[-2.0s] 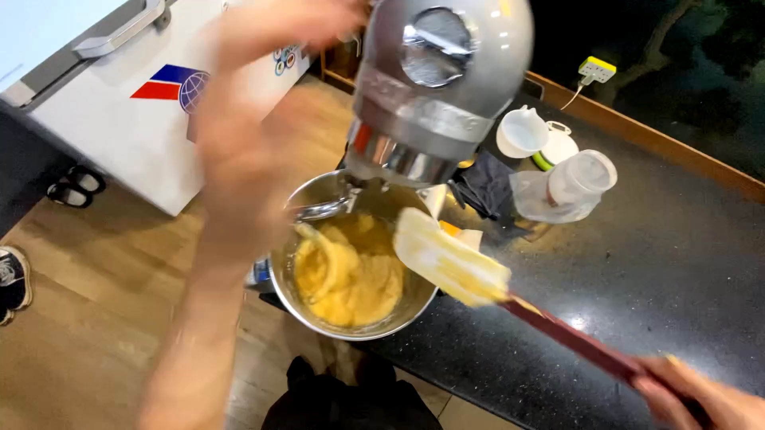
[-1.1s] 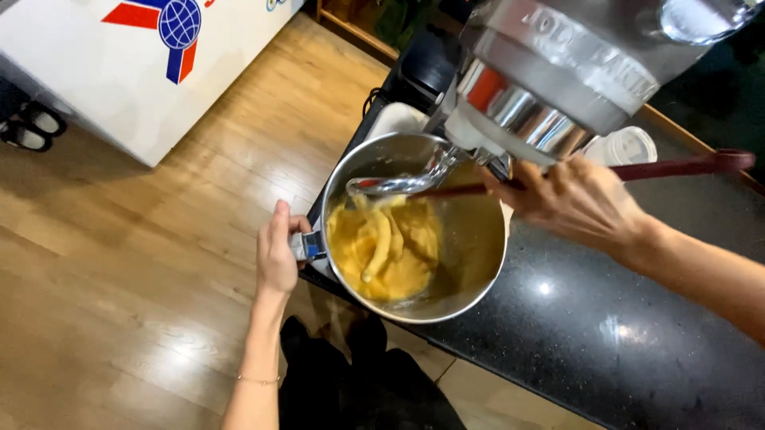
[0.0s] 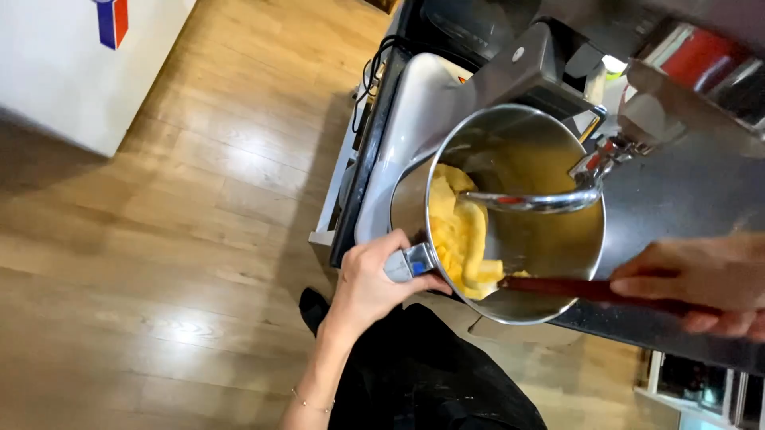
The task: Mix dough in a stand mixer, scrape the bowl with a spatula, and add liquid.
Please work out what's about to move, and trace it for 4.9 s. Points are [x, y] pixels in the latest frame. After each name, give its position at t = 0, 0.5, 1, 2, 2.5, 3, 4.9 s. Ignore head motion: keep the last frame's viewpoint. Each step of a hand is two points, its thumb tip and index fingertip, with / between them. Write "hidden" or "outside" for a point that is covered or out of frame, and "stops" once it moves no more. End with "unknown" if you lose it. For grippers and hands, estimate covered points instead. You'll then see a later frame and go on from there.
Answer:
spatula with dark red handle: [598, 290] [521, 327] [513, 303] [743, 262] [671, 233] [573, 227] outside
steel mixing bowl: [512, 215] [505, 225] [502, 218] [591, 261] stops
silver stand mixer head: [699, 60] [699, 60] [699, 60] [699, 60] [699, 60] [699, 60] [703, 29]
left hand: [444, 282]/[406, 260] [441, 282]/[408, 264] [437, 286]/[408, 259] [656, 197]/[604, 173] outside/[555, 318] [537, 410]/[461, 318] outside
right hand: [611, 289]/[605, 308] [547, 345]/[501, 337] [503, 272]/[483, 255] [727, 272]/[658, 280] [744, 237]/[682, 241] [676, 256]/[648, 248] [740, 166]/[759, 153]

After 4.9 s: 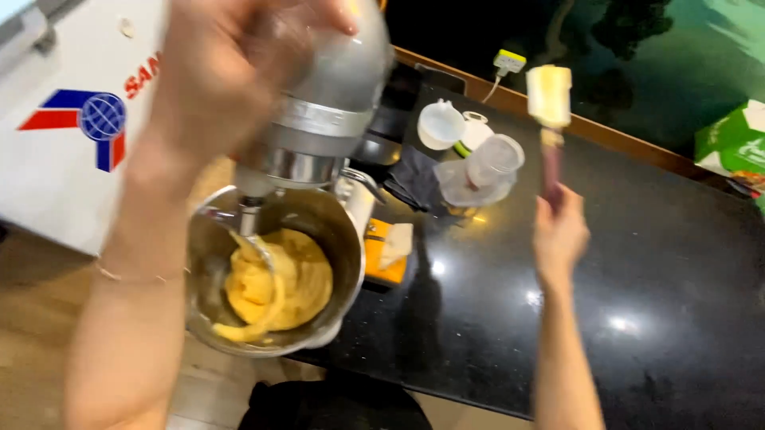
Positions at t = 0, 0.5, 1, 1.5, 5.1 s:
spatula with dark red handle: [551, 149] [525, 145] [517, 163] stops
silver stand mixer head: [313, 90] [305, 108] [302, 145] [292, 147] hidden
white plastic measuring cup: [440, 125] [440, 125] [440, 125] [440, 125] [408, 115]
left hand: [300, 32]/[316, 25] [172, 253]/[242, 288] [259, 332]/[260, 344] [247, 317]/[244, 338] unknown
right hand: [544, 200]/[560, 187] [522, 171]/[553, 157] [390, 183]/[387, 178] [405, 109]/[388, 133] [417, 125]/[415, 144]

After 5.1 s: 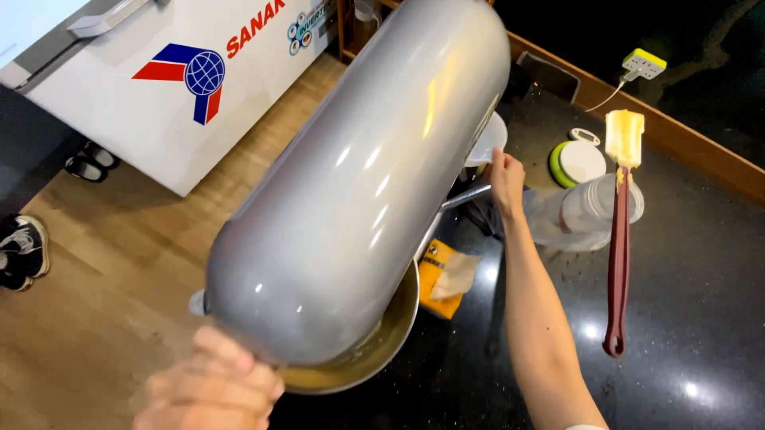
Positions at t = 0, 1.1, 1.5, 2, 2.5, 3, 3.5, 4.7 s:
silver stand mixer head: hidden [269, 277] [263, 279] [256, 273] [243, 281] [242, 280] [312, 234] [336, 215]
white plastic measuring cup: [486, 140] [488, 346] [443, 360] [420, 357] [399, 363] [416, 357] [505, 258] [471, 155]
right hand: [495, 148]/[487, 167] [558, 386]/[537, 384] [502, 397]/[504, 407] [481, 386]/[500, 402] [465, 385]/[496, 408] [496, 376]/[502, 390] [528, 288]/[510, 296] [467, 203]/[481, 226]

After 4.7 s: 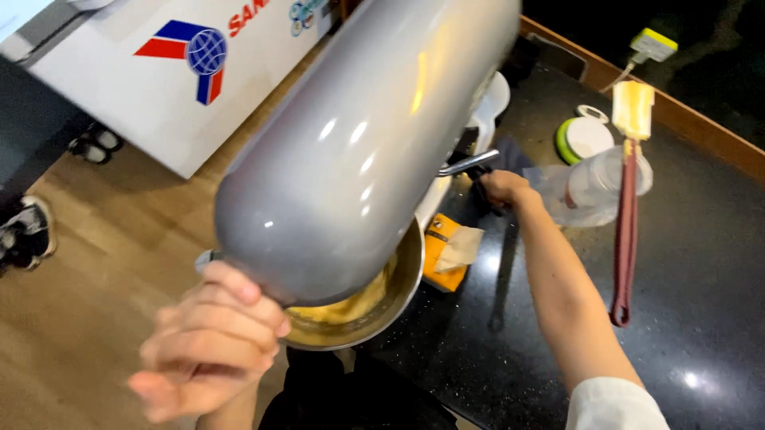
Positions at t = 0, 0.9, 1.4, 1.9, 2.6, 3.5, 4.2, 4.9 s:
steel mixing bowl: [347, 293] [319, 292] [302, 295] [302, 289] [303, 289] [299, 295] stops
silver stand mixer head: [365, 143] [342, 183] stops
left hand: [121, 392]/[259, 359] [110, 271]/[173, 242] [190, 227]/[232, 233] [193, 210]/[229, 240] [190, 209]/[223, 241] stops
right hand: [481, 179]/[495, 202] [434, 197]/[439, 178] [439, 184]/[441, 170] [422, 201]/[416, 182] [421, 199]/[414, 183] [417, 201]/[419, 178] [411, 203]/[422, 175] [408, 206]/[422, 176]

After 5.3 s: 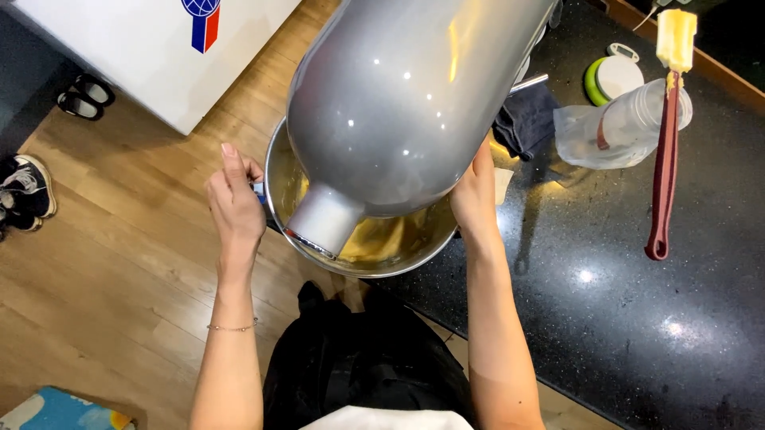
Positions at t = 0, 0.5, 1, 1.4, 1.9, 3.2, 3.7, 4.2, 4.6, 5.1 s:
right hand: [452, 138]/[460, 110] [460, 138]/[452, 124] [467, 134]/[460, 125] [466, 132]/[466, 128] [460, 132]/[470, 127] [444, 145]/[473, 119] [445, 147]/[460, 125] [442, 156]/[450, 134] stops

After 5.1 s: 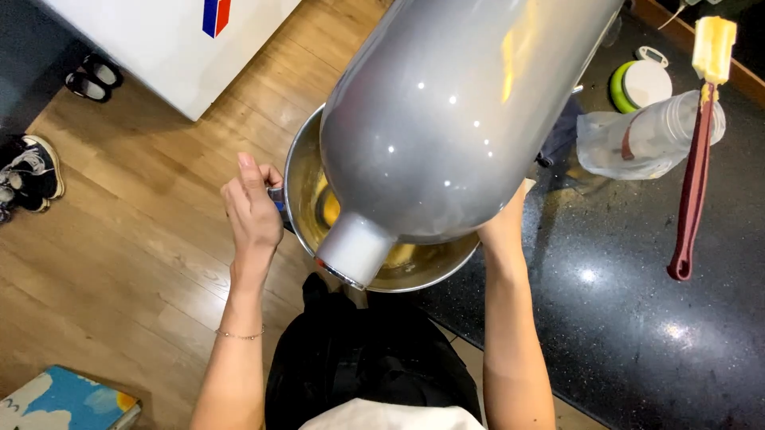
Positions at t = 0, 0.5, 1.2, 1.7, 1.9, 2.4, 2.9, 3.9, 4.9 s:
steel mixing bowl: [382, 227] [386, 229] [388, 223] [387, 223] [385, 221] [379, 222] [384, 215] [375, 198] [388, 220]
left hand: [242, 155]/[272, 197] [243, 156]/[274, 197] [246, 157]/[276, 195] [244, 157]/[272, 196] [244, 155]/[274, 196] [240, 154]/[273, 194] [230, 157]/[272, 192] [210, 154]/[268, 172] [234, 164]/[278, 193]
right hand: [468, 166]/[481, 143] [471, 161]/[482, 139] [482, 145]/[468, 131] [475, 133]/[464, 118] [487, 130]/[480, 117] [493, 172]/[488, 149] [523, 174]/[510, 147] [511, 218]/[504, 224] [489, 163]/[495, 138]

